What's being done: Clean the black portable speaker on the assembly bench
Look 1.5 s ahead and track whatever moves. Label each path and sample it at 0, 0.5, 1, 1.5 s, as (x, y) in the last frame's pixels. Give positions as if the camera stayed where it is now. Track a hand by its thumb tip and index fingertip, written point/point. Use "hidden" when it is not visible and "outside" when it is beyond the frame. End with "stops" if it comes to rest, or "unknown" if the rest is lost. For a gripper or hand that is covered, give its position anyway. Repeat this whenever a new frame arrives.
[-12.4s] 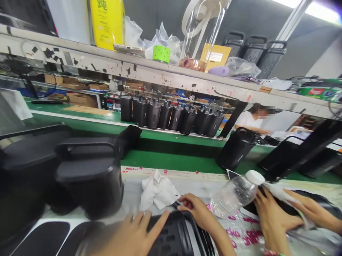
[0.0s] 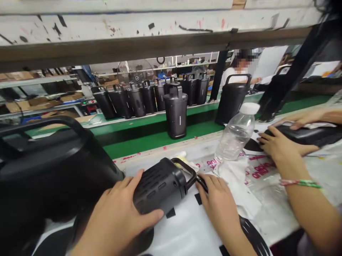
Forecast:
black portable speaker: (152, 193) (152, 215) (142, 217) (141, 220)
black-handled swab tool with yellowish wad: (191, 171) (190, 170) (204, 181) (225, 197)
left hand: (152, 206)/(140, 173) (153, 231)/(152, 184) (156, 222)/(142, 181) (155, 224)/(142, 182)

